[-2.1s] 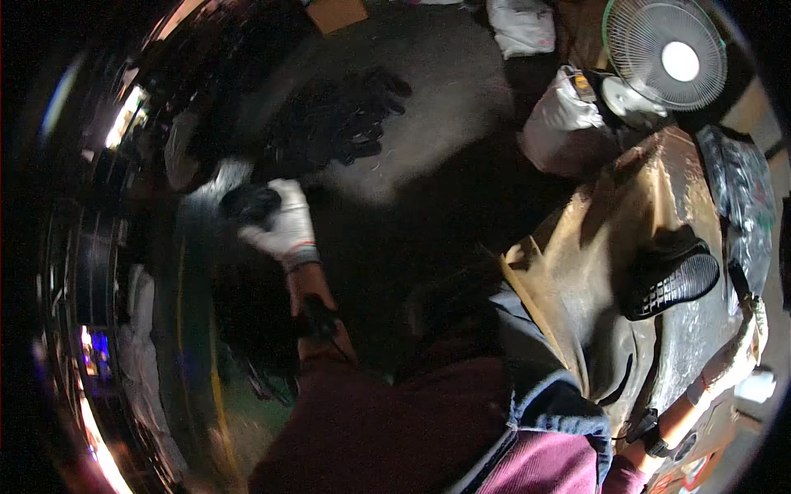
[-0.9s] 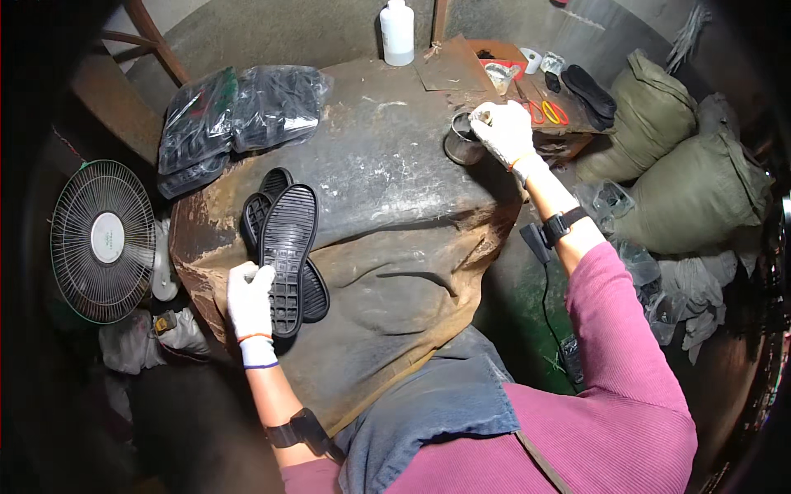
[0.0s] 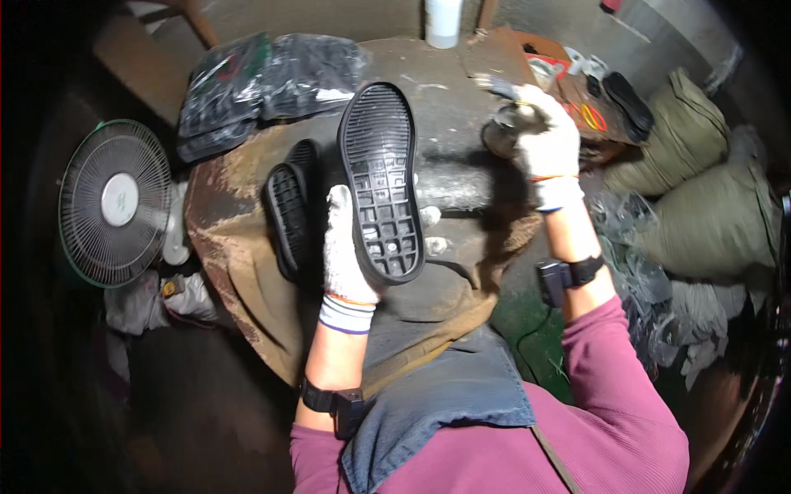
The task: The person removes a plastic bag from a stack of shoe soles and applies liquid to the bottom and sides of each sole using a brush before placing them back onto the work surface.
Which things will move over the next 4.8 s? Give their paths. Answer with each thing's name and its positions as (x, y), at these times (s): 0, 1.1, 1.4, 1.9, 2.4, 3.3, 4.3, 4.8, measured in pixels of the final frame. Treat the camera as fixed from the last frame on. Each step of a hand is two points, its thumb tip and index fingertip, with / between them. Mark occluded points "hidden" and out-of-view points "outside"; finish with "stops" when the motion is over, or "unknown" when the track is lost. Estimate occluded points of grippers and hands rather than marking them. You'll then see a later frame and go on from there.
black rubber shoe sole: (381, 182) (391, 203) (403, 216) (404, 239) (391, 245) (345, 226) (347, 278) outside
small wooden-handled brush: (507, 91) (444, 254) (462, 196) (466, 167) (449, 157) (375, 286) (405, 172) (345, 163)
left hand: (331, 189)/(396, 168) (359, 205)/(386, 196) (371, 227)/(392, 222) (355, 231)/(413, 240) (350, 239)/(410, 230) (311, 234)/(365, 205) (332, 273)/(366, 264) outside
right hand: (531, 114)/(522, 95) (431, 263)/(425, 254) (461, 196)/(456, 189) (462, 173)/(457, 165) (443, 161)/(441, 152) (391, 297)/(375, 283) (408, 172)/(410, 156) (376, 146)/(354, 142)

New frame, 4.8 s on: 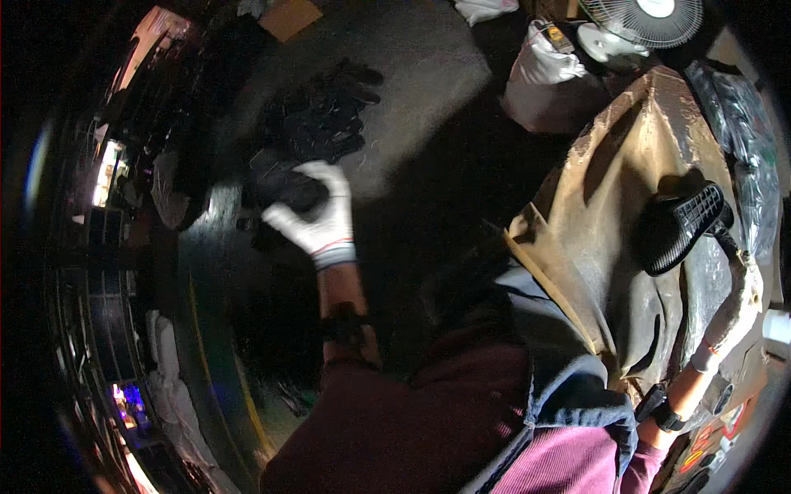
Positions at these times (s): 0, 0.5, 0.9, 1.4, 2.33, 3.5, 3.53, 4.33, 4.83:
black rubber shoe sole: (681, 230) (681, 230) (675, 220) (718, 208) (712, 310) (715, 283) (715, 284) (695, 294) (691, 281)
small wooden-handled brush: (734, 251) (737, 245) (742, 359) (721, 378) (742, 331) (715, 316) (718, 317) (735, 298) (726, 309)
left hand: (272, 212)/(301, 165) (559, 134)/(566, 119) (691, 224)/(697, 231) (699, 167)/(707, 165) (714, 266)/(707, 312) (714, 253)/(711, 268) (713, 257)/(710, 273) (698, 255)/(697, 305) (689, 246)/(692, 290)
right hand: (744, 277)/(744, 258) (744, 294)/(747, 279) (739, 384)/(744, 375) (722, 375)/(723, 376) (737, 350)/(747, 344) (713, 319)/(719, 312) (716, 320)/(722, 313) (729, 305)/(737, 300) (719, 307)/(725, 302)

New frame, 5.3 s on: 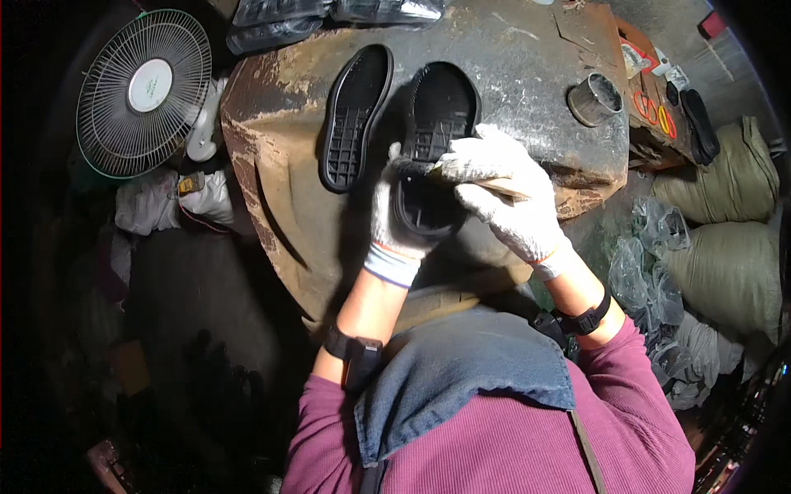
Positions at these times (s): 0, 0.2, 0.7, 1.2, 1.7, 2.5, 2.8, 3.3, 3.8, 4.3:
black rubber shoe sole: (435, 148) (411, 131) (431, 113) (415, 179) outside hidden hidden hidden hidden hidden
black rubber shoe sole: (353, 117) (353, 117) (353, 117) (353, 117) (353, 117) (353, 117) (369, 103) (417, 56) (501, 103) (481, 128)
small wooden-handled brush: (451, 179) (429, 215) (438, 203) (469, 74) (380, 39) (556, 35) (642, 91) (601, 96) (591, 58) (496, 107)
left hand: (384, 152)/(437, 132) (361, 130)/(426, 110) (406, 145)/(404, 120) (371, 178)/(424, 183) outside (347, 123)/(329, 119) (358, 123)/(351, 111) (334, 88)/(424, 62) (438, 101)/(504, 108) (432, 120)/(495, 129)
right hand: (460, 190)/(453, 170) (454, 232)/(439, 211) (440, 205)/(437, 190) (471, 76)/(468, 64) (406, 28)/(389, 25) (599, 57)/(582, 39) (645, 94)/(646, 80) (609, 98)/(608, 92) (605, 82)/(604, 64) (518, 106)/(514, 92)

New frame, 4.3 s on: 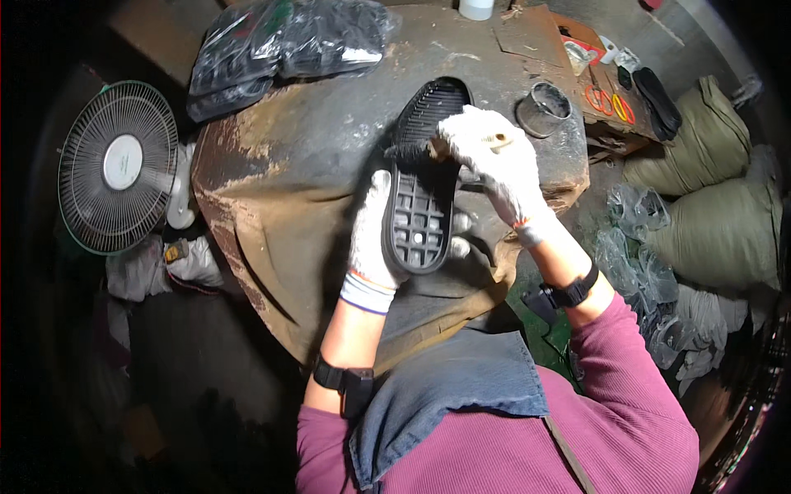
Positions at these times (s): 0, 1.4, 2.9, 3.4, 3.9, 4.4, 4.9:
black rubber shoe sole: (424, 177) (435, 200) (340, 185) (344, 231) (318, 212) (325, 207) (346, 232)
small wooden-handled brush: (439, 148) (469, 105) (391, 252) (404, 130) (374, 242) (374, 258) (407, 176)
left hand: (381, 173)/(442, 170) (382, 193)/(444, 190) (324, 197)/(353, 195) (334, 217)/(362, 214) (318, 233)/(323, 203) (322, 232)/(328, 204) (335, 243)/(350, 218)
right hand: (460, 143)/(454, 129) (468, 118)/(463, 105) (400, 260)/(391, 238) (406, 133)/(403, 121) (379, 253)/(377, 238) (374, 268)/(371, 255) (407, 177)/(406, 165)

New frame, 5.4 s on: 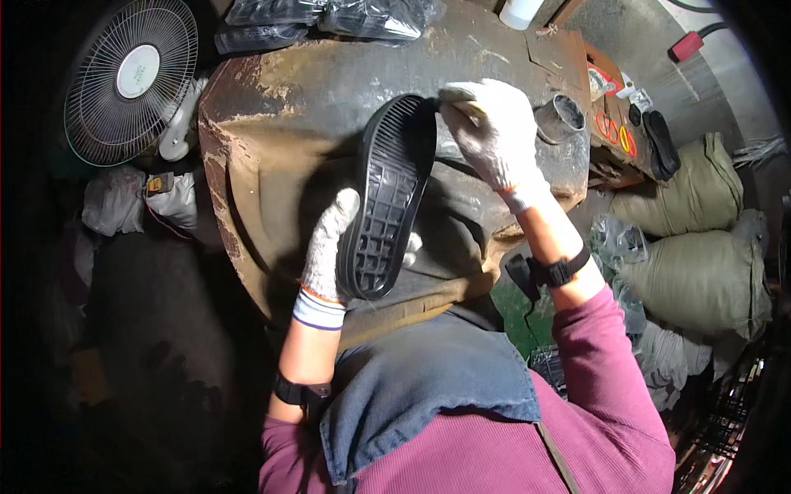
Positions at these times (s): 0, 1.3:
black rubber shoe sole: (388, 196) (323, 182)
small wooden-handled brush: (455, 106) (348, 261)
left hand: (343, 192)/(401, 197) (277, 202)/(338, 169)
right hand: (447, 108)/(447, 99) (367, 274)/(357, 259)

